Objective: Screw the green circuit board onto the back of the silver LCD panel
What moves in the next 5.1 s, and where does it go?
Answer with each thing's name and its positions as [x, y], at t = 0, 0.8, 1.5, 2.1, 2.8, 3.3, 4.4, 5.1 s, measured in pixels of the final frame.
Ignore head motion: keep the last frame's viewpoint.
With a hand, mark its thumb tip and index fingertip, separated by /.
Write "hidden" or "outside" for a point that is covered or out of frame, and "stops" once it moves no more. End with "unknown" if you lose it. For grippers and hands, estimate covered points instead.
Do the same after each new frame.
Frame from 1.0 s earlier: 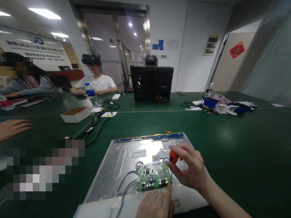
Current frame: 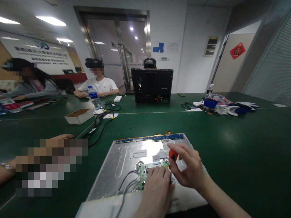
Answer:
orange and black screwdriver: [173, 158] [172, 160] [172, 158] [173, 159] [173, 159] [174, 159] [192, 153] [201, 172]
silver LCD panel with green circuit board: [146, 173] [146, 173] [146, 173] [146, 173] [146, 173] [146, 173] [151, 173] [159, 172]
left hand: [168, 183]/[171, 178] [166, 179]/[170, 177] [164, 178]/[169, 177] [168, 180]/[170, 177] [168, 180]/[170, 178] [168, 180]/[170, 178] [116, 177]/[116, 166] [114, 188]/[118, 172]
right hand: [173, 158]/[167, 146] [169, 159]/[164, 149] [166, 158]/[164, 145] [171, 159]/[168, 149] [172, 160]/[167, 150] [173, 159]/[169, 149] [185, 150]/[183, 143] [197, 171]/[193, 168]

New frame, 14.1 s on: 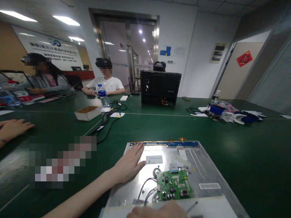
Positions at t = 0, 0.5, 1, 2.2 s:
orange and black screwdriver: [193, 178] [195, 164] [188, 165] [182, 164]
silver LCD panel with green circuit board: [168, 177] [155, 178] stops
left hand: [146, 162]/[144, 148] [135, 157]/[136, 150] [149, 160]/[150, 163] [144, 162]/[144, 163]

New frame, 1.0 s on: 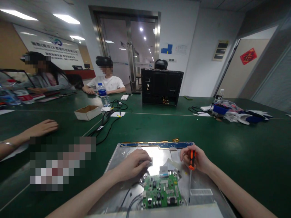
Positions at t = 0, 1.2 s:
orange and black screwdriver: [191, 168] [185, 167]
left hand: [150, 162]/[151, 165] [145, 164]/[146, 165]
right hand: [187, 147]/[182, 161] [182, 181]/[177, 171]

